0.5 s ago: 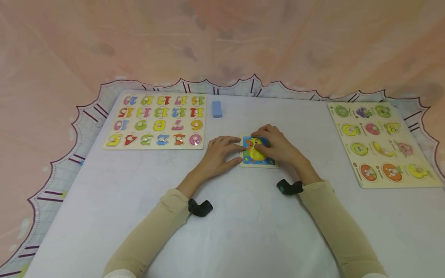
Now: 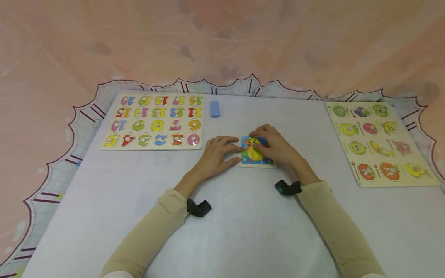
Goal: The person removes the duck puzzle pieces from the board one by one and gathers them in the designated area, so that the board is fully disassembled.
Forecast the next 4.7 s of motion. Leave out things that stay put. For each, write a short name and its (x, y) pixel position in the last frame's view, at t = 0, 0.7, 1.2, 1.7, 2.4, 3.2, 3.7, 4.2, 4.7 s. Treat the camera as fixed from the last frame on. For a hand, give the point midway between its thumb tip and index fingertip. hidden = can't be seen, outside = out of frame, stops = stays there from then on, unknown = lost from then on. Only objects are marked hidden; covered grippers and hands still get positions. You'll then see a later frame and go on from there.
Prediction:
blue puzzle piece with orange duck beak: (247, 142) (247, 143) (251, 141) (263, 137) (275, 135) (279, 138) stops
right hand: (247, 141) (245, 139) (249, 136) (262, 132) (273, 131) (278, 134) (279, 134) (279, 134) (272, 133)

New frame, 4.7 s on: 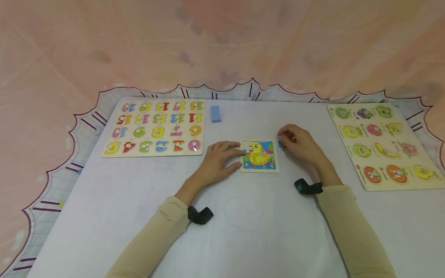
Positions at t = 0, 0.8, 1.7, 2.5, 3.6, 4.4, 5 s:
puzzle piece with yellow duck head: (257, 147) (257, 147) (258, 147) (258, 146) (278, 141) (289, 142) (293, 142)
right hand: (274, 137) (250, 147) (249, 147) (252, 144) (273, 138) (284, 139) (289, 140)

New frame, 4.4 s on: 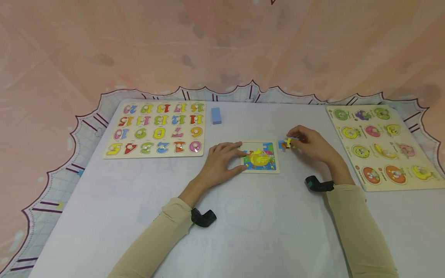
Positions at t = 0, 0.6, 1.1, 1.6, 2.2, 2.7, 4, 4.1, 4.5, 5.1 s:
right hand: (285, 140) (289, 141) (290, 142) (289, 142) (287, 138) (275, 141) (260, 151) (260, 152) (259, 152) (261, 145)

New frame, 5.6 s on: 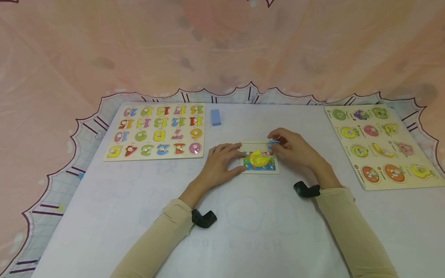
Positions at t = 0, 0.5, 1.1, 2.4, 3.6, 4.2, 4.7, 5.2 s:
blue and green corner puzzle piece: (274, 142) (284, 142) (291, 142) (305, 145) hidden hidden (309, 146) (309, 146)
right hand: (266, 143) (276, 143) (283, 142) (299, 144) (290, 139) (274, 143) (257, 149) (252, 154)

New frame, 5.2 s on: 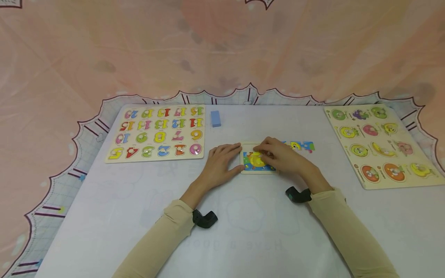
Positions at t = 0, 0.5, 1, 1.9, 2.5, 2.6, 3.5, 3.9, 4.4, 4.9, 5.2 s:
puzzle piece with duck chest and water: (248, 157) (248, 157) (248, 157) (249, 158) (249, 157) (251, 156) (253, 154) (263, 152) (277, 155) (284, 156) (284, 157)
right hand: (252, 155) (253, 155) (253, 154) (249, 158) (249, 158) (249, 158) (253, 152) (261, 150) (275, 151) (283, 155) (282, 156)

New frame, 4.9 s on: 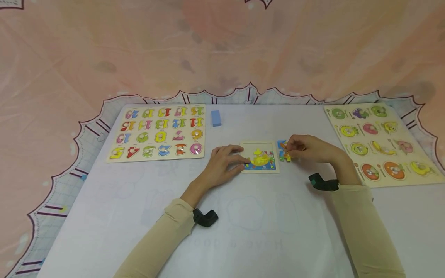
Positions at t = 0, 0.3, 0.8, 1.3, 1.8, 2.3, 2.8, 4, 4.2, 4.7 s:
right hand: (283, 153) (283, 155) (277, 152) (259, 151) (258, 153) (257, 153) (257, 153) (257, 151) (257, 151) (263, 148)

